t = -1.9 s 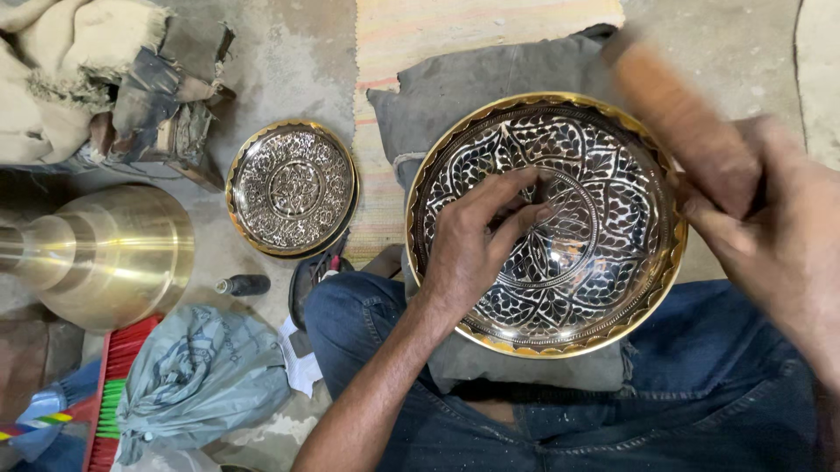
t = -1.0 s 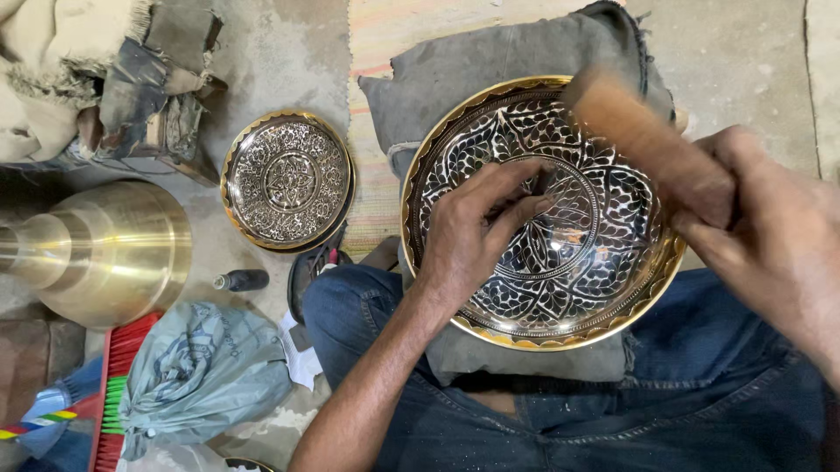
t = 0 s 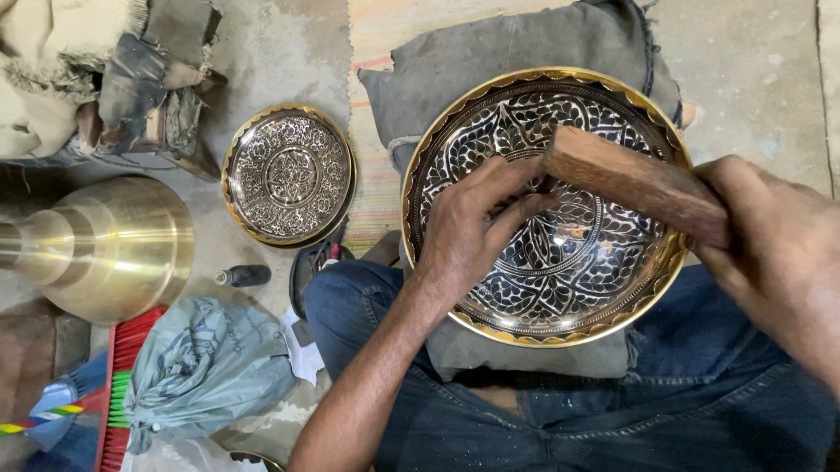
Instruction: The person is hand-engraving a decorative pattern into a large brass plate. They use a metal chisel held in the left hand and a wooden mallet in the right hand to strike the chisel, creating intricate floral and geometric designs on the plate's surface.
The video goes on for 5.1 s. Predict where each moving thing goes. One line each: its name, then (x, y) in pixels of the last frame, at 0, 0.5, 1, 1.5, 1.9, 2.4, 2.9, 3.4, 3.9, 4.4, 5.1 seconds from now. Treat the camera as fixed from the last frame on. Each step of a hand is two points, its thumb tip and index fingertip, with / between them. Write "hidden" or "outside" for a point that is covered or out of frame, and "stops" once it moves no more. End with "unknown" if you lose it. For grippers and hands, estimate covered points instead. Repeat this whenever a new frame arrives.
wooden mallet stick: (637, 184) (671, 168) (638, 201) (663, 190) (650, 205) (652, 185) (615, 164) (617, 157) (614, 186) (610, 188) (618, 194)
small metal chisel: (542, 185) (551, 182) (546, 190) (554, 188) (546, 192) (538, 187) (523, 184) (525, 185) (523, 191) stops
left hand: (543, 203)/(544, 159) (545, 206)/(552, 159) (542, 213)/(550, 164) (546, 216)/(551, 173) (546, 216)/(554, 168) (540, 214)/(545, 168) (527, 208)/(523, 167) (531, 205)/(524, 163) (531, 207)/(524, 166) (531, 208)/(527, 167) (530, 213)/(531, 170)
right hand: (689, 241)/(697, 189) (694, 248)/(706, 192) (692, 267)/(704, 210) (697, 262)/(708, 204) (693, 270)/(703, 210) (705, 256)/(712, 201) (680, 207)/(681, 156) (683, 215)/(706, 162) (680, 228)/(686, 172) (679, 235)/(685, 169) (683, 244)/(689, 199)

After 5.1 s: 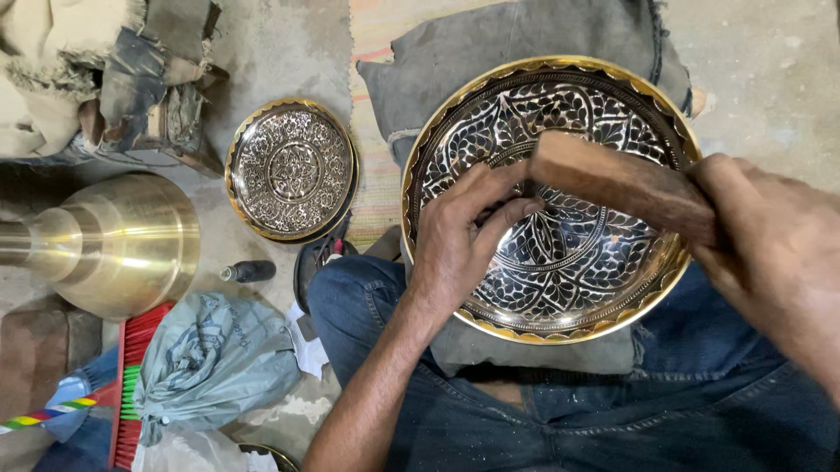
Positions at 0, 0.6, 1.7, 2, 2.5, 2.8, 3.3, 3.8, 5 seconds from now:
wooden mallet stick: (625, 185) (613, 185) (591, 180) (608, 147) (589, 171) (591, 184) (614, 156) (600, 193) (579, 176)
small metal chisel: (528, 187) (529, 191) (499, 196) (507, 187) (508, 191) (504, 201) (515, 190) (512, 200) (479, 212)
left hand: (533, 206)/(534, 162) (531, 209)/(531, 171) (513, 208)/(504, 168) (514, 208)/(505, 172) (517, 210)/(510, 175) (516, 214)/(511, 180) (516, 215)/(511, 177) (519, 216)/(515, 176) (496, 222)/(479, 191)
right hand: (692, 236)/(699, 190) (681, 244)/(692, 194) (658, 215)/(658, 159) (657, 215)/(661, 165) (650, 224)/(657, 161) (653, 223)/(665, 175) (660, 228)/(668, 188) (667, 242)/(673, 188) (648, 212)/(638, 154)

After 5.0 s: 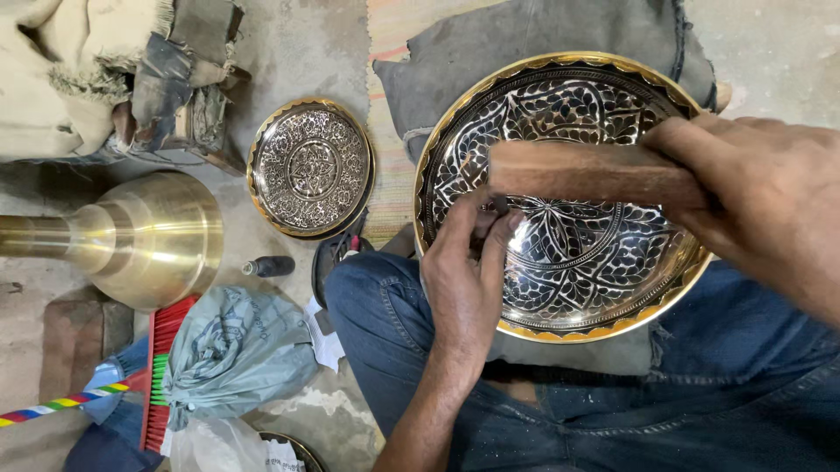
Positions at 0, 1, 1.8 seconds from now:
wooden mallet stick: (597, 173) (571, 133) (578, 148)
left hand: (510, 220)/(494, 189) (513, 215)/(498, 197) (514, 221)/(499, 210)
right hand: (669, 211)/(659, 151) (643, 165)/(648, 119) (646, 176)/(645, 125)

